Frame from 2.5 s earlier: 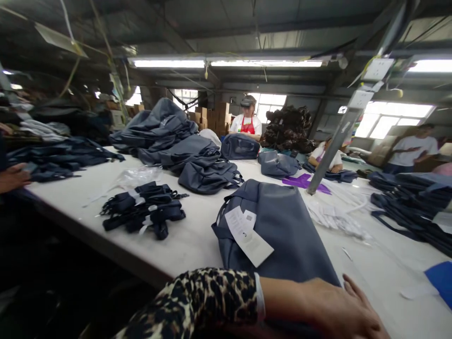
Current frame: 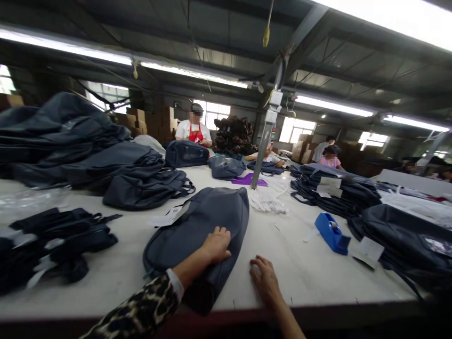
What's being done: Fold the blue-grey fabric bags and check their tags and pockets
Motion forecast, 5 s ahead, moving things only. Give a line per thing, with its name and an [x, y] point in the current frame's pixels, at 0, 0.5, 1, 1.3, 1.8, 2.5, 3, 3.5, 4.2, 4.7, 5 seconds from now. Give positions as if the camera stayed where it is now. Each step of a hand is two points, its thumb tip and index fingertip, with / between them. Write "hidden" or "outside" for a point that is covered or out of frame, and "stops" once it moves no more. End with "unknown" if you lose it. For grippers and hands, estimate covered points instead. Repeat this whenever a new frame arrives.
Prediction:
blue-grey fabric bag with paper tags: [199, 240] [201, 251] [202, 265] [210, 266] [249, 253] [227, 285] [226, 282] [232, 275] [231, 277] [230, 267] [242, 257]
left hand: [228, 254]/[229, 240] [223, 288]/[225, 287] outside/[181, 311] [128, 324]/[145, 309] [176, 201]/[182, 198] [181, 257]/[192, 224] [191, 264]/[179, 261] [222, 326]/[223, 298] [226, 266]/[216, 263] [220, 240]/[213, 237] [223, 217]/[212, 212]
right hand: [253, 270]/[249, 262] [264, 251]/[259, 240] [263, 253]/[254, 233] [264, 249]/[266, 242] [277, 226]/[287, 225] [213, 247]/[231, 241] [218, 288]/[223, 260] [241, 311]/[252, 315] [288, 288]/[301, 250] [282, 258]/[297, 260] [289, 222]/[301, 226]

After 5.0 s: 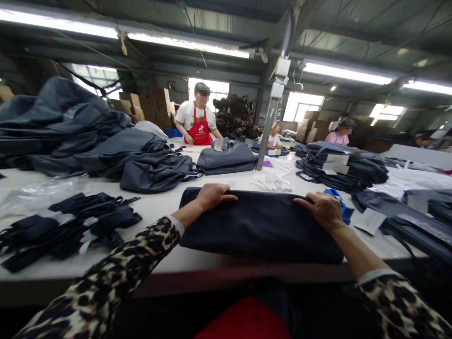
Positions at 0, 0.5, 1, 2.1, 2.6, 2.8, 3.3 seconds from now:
blue-grey fabric bag with paper tags: [258, 224] [258, 209] [254, 221] [255, 219] [256, 217] [253, 217] [260, 222]
left hand: [237, 192]/[226, 188] [237, 189]/[227, 185] [243, 211]/[235, 204] [274, 252]/[280, 245] [278, 243]/[286, 229] [275, 241]/[283, 226] [244, 223]/[243, 219]
right hand: [301, 192]/[312, 196] [289, 194]/[300, 197] [272, 225]/[274, 211] [276, 220]/[280, 218] [304, 219]/[299, 215] [304, 220]/[303, 219] [308, 224]/[305, 224]

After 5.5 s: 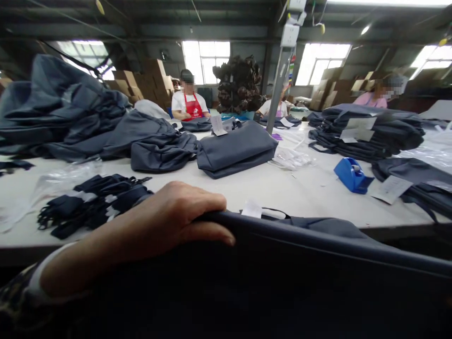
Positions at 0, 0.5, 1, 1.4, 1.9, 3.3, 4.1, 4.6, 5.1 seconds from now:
blue-grey fabric bag with paper tags: [275, 273] outside outside outside outside [284, 320] [364, 178] [246, 196] [241, 192]
left hand: [233, 230]/[211, 222] outside/[218, 327] outside [226, 298]/[240, 284] [311, 336]/[314, 326] [240, 310]/[256, 258] [298, 90]/[272, 100] [226, 211]/[229, 215] [286, 211]/[292, 197]

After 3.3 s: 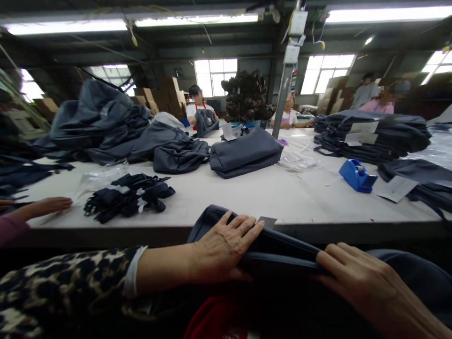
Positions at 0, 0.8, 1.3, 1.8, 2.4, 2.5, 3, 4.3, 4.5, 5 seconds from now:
blue-grey fabric bag with paper tags: [286, 268] [335, 155] [255, 189] [250, 186] [246, 187] [245, 186] [248, 184] [244, 192] [242, 190] [243, 186]
left hand: [252, 266]/[264, 229] [288, 102]/[274, 109] [237, 202]/[240, 205] [290, 202]/[295, 190] [291, 206]/[298, 184] [288, 200]/[299, 188] [293, 205]/[302, 202] [291, 225]/[309, 209] [292, 224]/[310, 211] [312, 219]/[309, 210]

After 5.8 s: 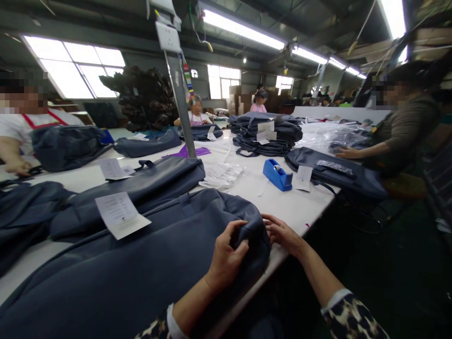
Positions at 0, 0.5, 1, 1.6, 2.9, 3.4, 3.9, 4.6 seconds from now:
blue-grey fabric bag with paper tags: [138, 275] [150, 266] [188, 232] [184, 231] [207, 232] [235, 227] [205, 240] [155, 271]
right hand: [265, 226]/[258, 217] [262, 227]/[253, 223] [255, 216]/[252, 231] [251, 216]/[248, 225] [268, 237]/[258, 211] [262, 239]/[254, 217] [267, 236]/[264, 219] [259, 215]/[264, 224]

